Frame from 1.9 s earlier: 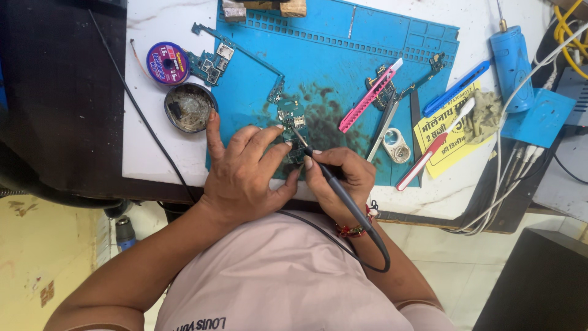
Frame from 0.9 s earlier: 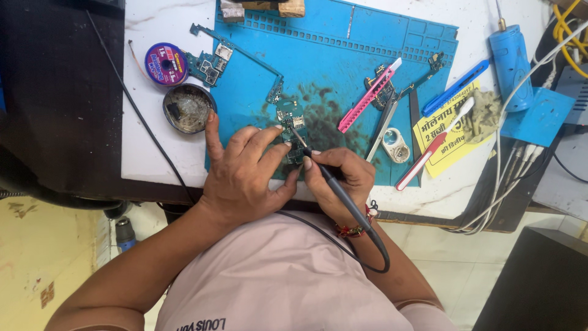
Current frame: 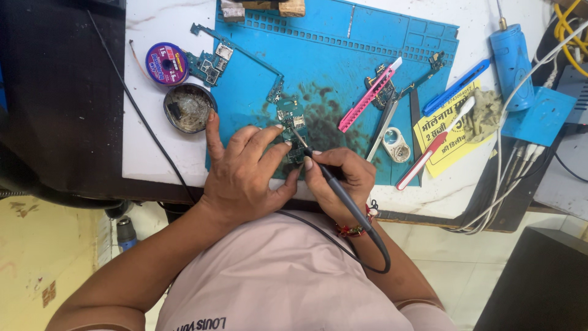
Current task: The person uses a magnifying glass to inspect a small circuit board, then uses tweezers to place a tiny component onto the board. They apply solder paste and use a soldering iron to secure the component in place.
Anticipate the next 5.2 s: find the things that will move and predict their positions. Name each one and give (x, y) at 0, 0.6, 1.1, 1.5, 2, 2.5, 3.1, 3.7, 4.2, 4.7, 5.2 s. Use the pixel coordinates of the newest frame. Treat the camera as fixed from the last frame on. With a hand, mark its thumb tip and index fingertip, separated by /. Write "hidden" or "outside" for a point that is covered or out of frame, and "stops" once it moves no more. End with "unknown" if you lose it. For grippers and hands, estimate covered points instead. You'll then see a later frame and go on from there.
right hand: (310, 160)/(318, 158) (311, 160)/(319, 159) (312, 159)/(320, 158) (311, 158)/(319, 157) (311, 160)/(319, 157) (320, 159)/(330, 154) (315, 161)/(325, 154) (313, 163)/(322, 154) (311, 162)/(319, 157) stops

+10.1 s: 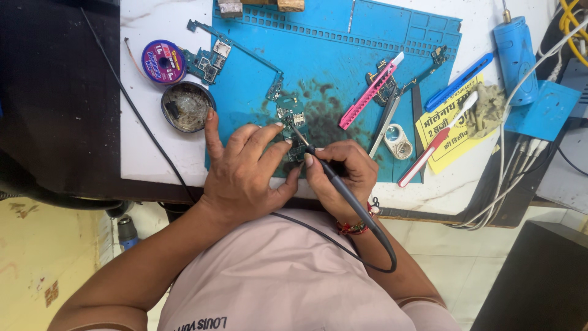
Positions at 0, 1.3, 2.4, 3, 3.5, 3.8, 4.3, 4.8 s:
grey soldering iron: (338, 184) (338, 184) (338, 183) (341, 182) (357, 179) (363, 187) (365, 189) (333, 180)
small green circuit board: (293, 129) (293, 129) (293, 128) (293, 127) (298, 128) (298, 148) (298, 134) (305, 136)
left hand: (295, 170)/(284, 144) (296, 170)/(285, 143) (296, 169)/(285, 143) (295, 168)/(284, 143) (287, 165)/(285, 135) (280, 164)/(314, 121) (300, 152)/(285, 103) (290, 171)/(292, 140)
right hand: (311, 157)/(321, 154) (311, 157)/(320, 155) (310, 155)/(319, 152) (315, 153)/(326, 151) (336, 148)/(347, 145) (344, 153)/(355, 148) (346, 157)/(352, 146) (308, 161)/(324, 134)

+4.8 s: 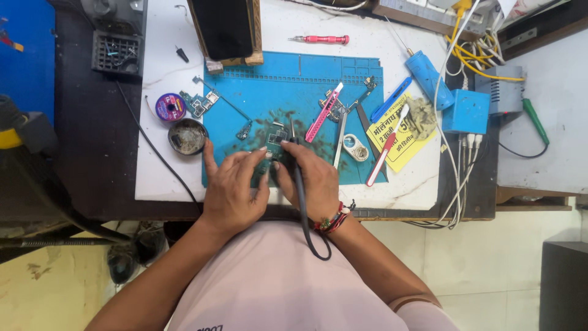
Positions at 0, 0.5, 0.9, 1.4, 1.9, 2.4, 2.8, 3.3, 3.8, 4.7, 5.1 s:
grey soldering iron: (300, 177) (311, 170) (305, 168) (303, 168) (327, 162) (331, 173) (330, 183) (326, 184) stops
small green circuit board: (274, 149) (282, 144) (274, 144) (268, 143) (291, 139) (281, 143) (281, 143) (281, 135) (281, 128) stops
left hand: (266, 177)/(263, 149) (293, 232)/(297, 206) (299, 218)/(301, 194) (297, 211)/(301, 185) (319, 172)/(331, 145) (314, 193)/(315, 173) (278, 180)/(269, 156) (280, 165)/(276, 141) stops
right hand: (278, 165)/(285, 141) (283, 157)/(299, 131) (279, 158)/(295, 133) (277, 156)/(292, 128) (294, 149)/(308, 121) (315, 153)/(322, 131) (310, 165)/(315, 161) (305, 168)/(311, 164) stops

